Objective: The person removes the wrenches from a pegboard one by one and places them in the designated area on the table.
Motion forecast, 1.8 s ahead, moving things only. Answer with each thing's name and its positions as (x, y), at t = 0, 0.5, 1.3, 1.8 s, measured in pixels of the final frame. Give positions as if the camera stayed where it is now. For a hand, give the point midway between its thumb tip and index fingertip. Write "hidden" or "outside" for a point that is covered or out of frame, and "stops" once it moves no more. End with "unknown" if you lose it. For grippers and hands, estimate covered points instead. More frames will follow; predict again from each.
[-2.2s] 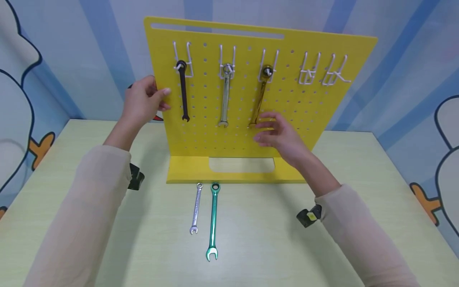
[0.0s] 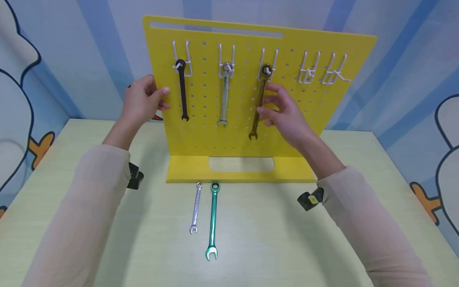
gold ratchet wrench: (260, 103) (261, 105) (262, 109) (264, 112)

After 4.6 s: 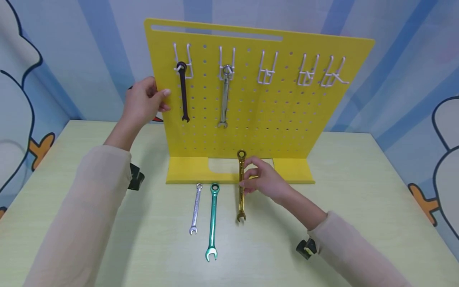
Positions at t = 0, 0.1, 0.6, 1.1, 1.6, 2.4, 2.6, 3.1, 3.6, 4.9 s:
gold ratchet wrench: (242, 187) (240, 191) (235, 206) (234, 215) stops
right hand: (239, 174) (238, 177) (234, 191) (232, 200) (232, 202) (232, 199) (233, 197) (237, 186) (237, 178) (236, 151)

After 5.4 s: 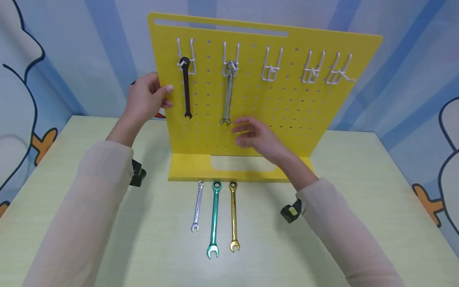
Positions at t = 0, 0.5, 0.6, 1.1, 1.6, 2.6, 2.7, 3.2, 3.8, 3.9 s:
large silver wrench: (228, 93) (228, 93) (228, 93) (228, 93) (228, 94) (224, 94) (224, 93) (227, 96) (231, 101) (232, 102)
right hand: (234, 134) (236, 117) (236, 114) (235, 106) (233, 106) (232, 103) (232, 102) (232, 98) stops

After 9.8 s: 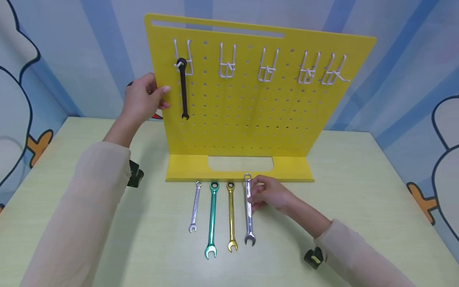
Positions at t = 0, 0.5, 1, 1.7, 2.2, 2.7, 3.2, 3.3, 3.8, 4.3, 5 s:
right hand: (247, 191) (246, 196) (246, 197) (247, 195) (247, 186) (244, 179) (236, 169) (235, 167) (225, 155) (216, 144) (204, 127)

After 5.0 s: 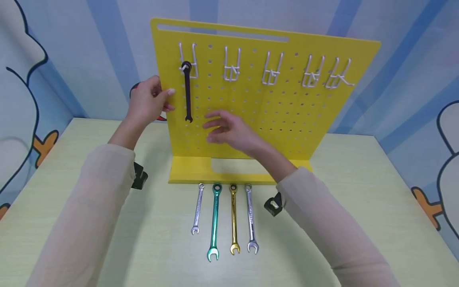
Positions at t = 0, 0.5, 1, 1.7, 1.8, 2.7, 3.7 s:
dark purple ratchet wrench: (188, 92) (188, 92) (188, 92) (186, 96) (186, 97) (185, 106) (189, 111)
right hand: (207, 129) (199, 117) (195, 107) (190, 102) (190, 102) (187, 105) (191, 110)

